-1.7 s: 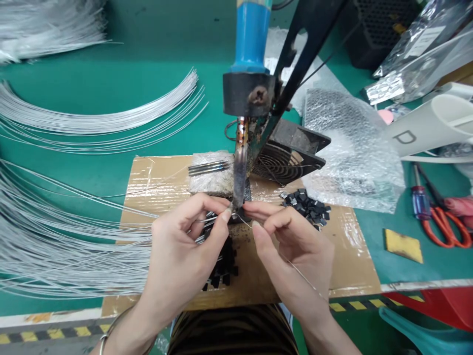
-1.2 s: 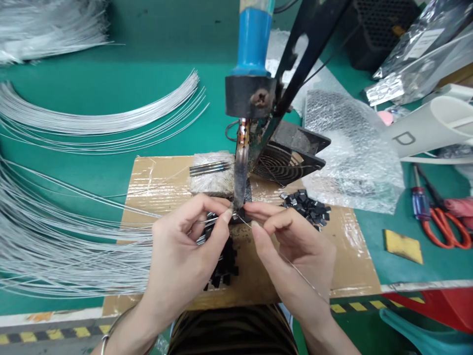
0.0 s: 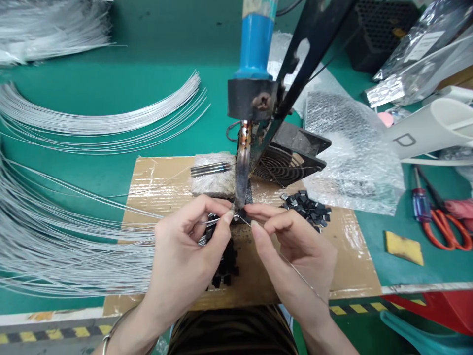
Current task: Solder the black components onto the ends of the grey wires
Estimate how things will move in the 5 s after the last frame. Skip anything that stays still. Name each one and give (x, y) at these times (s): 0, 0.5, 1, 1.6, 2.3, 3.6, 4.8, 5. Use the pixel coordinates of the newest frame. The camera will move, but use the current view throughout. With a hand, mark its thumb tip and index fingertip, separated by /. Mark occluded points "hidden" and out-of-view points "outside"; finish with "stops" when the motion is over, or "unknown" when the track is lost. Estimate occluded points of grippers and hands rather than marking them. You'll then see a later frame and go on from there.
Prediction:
thin silver solder wire: (292, 264) (291, 265) (289, 266) (284, 267) (281, 270) (276, 270) (354, 268) (356, 273)
pair of grey wires: (112, 201) (112, 201) (110, 202) (110, 203) (108, 203) (106, 204) (58, 258) (66, 258)
small black component: (242, 214) (242, 214) (241, 215) (241, 215) (241, 216) (239, 217) (183, 247) hidden
left hand: (229, 214)/(233, 221) (230, 216)/(233, 222) (229, 215)/(233, 222) (228, 217)/(233, 223) (228, 218)/(233, 224) (227, 219)/(234, 226) (167, 275)/(163, 262) (189, 254)/(197, 250)
right hand: (253, 227)/(260, 242) (253, 228)/(260, 241) (252, 229)/(257, 242) (252, 232)/(255, 243) (251, 232)/(253, 242) (250, 232)/(248, 238) (323, 226)/(332, 234) (328, 231)/(334, 237)

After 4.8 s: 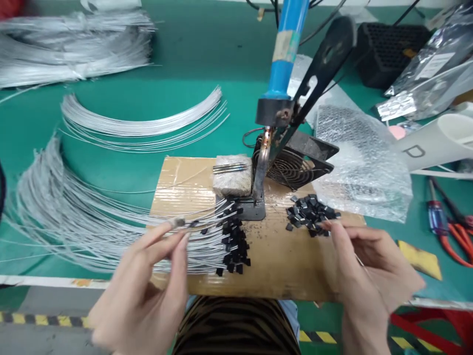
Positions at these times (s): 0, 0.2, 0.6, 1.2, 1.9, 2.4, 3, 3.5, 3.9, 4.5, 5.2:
thin silver solder wire: (360, 262) (363, 270) (367, 273) (366, 268) (366, 270) (364, 272) (282, 274) (289, 276) (290, 256) (284, 256) (291, 254)
pair of grey wires: hidden hidden hidden (141, 149) (119, 155) (118, 193) (132, 210) (139, 207) (143, 207) (152, 204) (154, 202)
left hand: (190, 254)/(191, 239) (208, 239)/(215, 236) (195, 179)/(194, 178) (222, 121)/(215, 113) (198, 127)/(196, 131) (216, 264)/(209, 277) (235, 248)/(228, 260) (240, 252)/(237, 261) (243, 239)/(239, 253) (238, 236)/(236, 246) (242, 242)/(239, 255)
right hand: (331, 223)/(340, 232) (336, 229)/(343, 237) (342, 233)/(344, 241) (335, 229)/(338, 236) (341, 230)/(342, 239) (385, 261)/(342, 252) (248, 257)/(249, 265) (245, 256)/(253, 269) (283, 231)/(261, 240) (251, 238)/(244, 234) (254, 240)/(250, 249)

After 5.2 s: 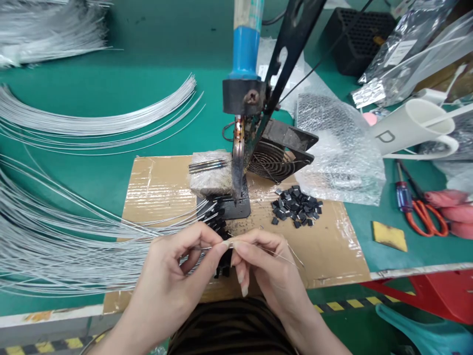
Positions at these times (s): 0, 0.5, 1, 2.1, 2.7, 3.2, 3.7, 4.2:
thin silver solder wire: (275, 254) (272, 252) (274, 255) (275, 258) (279, 253) (278, 252) (275, 257) (312, 262)
left hand: (224, 246)/(223, 261) (224, 242)/(225, 255) (222, 241)/(222, 252) (223, 241)/(227, 248) (226, 243)/(228, 256) (226, 242)/(228, 251) (225, 243)/(227, 247) (224, 238)/(224, 236)
right hand: (236, 245)/(233, 254) (239, 241)/(231, 248) (239, 240)/(234, 245) (238, 239)/(233, 244) (240, 244)/(239, 254) (243, 240)/(238, 247) (242, 239)/(237, 244) (275, 221)/(281, 222)

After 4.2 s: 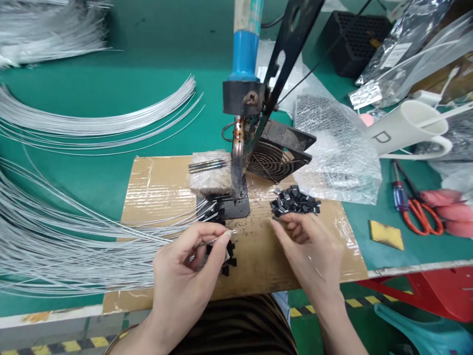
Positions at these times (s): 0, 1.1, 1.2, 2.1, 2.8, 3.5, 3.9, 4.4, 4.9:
thin silver solder wire: (310, 260) (284, 269) (292, 273) (290, 256) (289, 256) (289, 256) (290, 257) (293, 259) (291, 271)
small black component: (274, 217) (247, 245) (251, 242) (245, 236) (243, 238) (243, 238) (244, 238) (249, 240) (245, 246)
left hand: (224, 237)/(224, 235) (226, 239)/(226, 243) (227, 237)/(226, 244) (230, 239)/(232, 247) (230, 240)/(232, 250) (231, 239)/(233, 250) (233, 241)/(235, 250) (227, 236)/(228, 242) (226, 236)/(228, 242)
right hand: (274, 220)/(280, 222) (250, 252)/(243, 243) (254, 249)/(248, 238) (249, 235)/(242, 231) (247, 237)/(240, 230) (247, 237)/(241, 232) (247, 238)/(242, 233) (251, 240)/(247, 236) (249, 246)/(242, 238)

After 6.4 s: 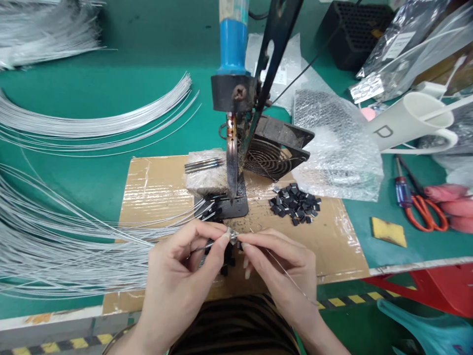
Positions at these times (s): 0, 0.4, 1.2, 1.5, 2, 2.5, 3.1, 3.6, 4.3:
thin silver solder wire: (287, 273) (293, 271) (287, 256) (287, 256) (280, 247) (279, 254) (281, 250) stops
pair of grey wires: (107, 226) (108, 226) (115, 223) (114, 223) (114, 221) (114, 214) (113, 210) stops
small black component: (240, 245) (247, 242) (240, 238) (240, 238) (239, 228) (235, 211) (234, 206) stops
left hand: (225, 236)/(226, 244) (223, 235)/(225, 242) (229, 239)/(233, 250) (228, 238)/(232, 248) (228, 231)/(230, 240) (221, 216)/(224, 222) (222, 208)/(225, 214) stops
right hand: (243, 247)/(236, 234) (251, 243)/(245, 230) (244, 236)/(239, 229) (244, 236)/(237, 229) (272, 228)/(253, 208) (257, 225)/(260, 239) (248, 220)/(257, 232) stops

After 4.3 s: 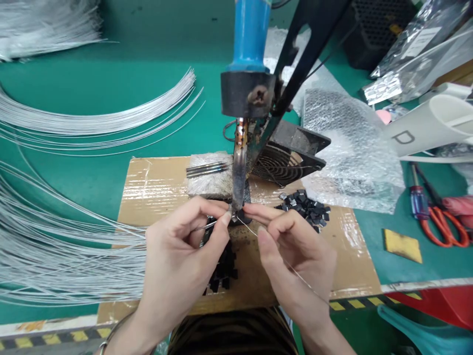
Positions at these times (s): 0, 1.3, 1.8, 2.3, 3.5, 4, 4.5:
pair of grey wires: (105, 222) (101, 220) (99, 221) (97, 221) stops

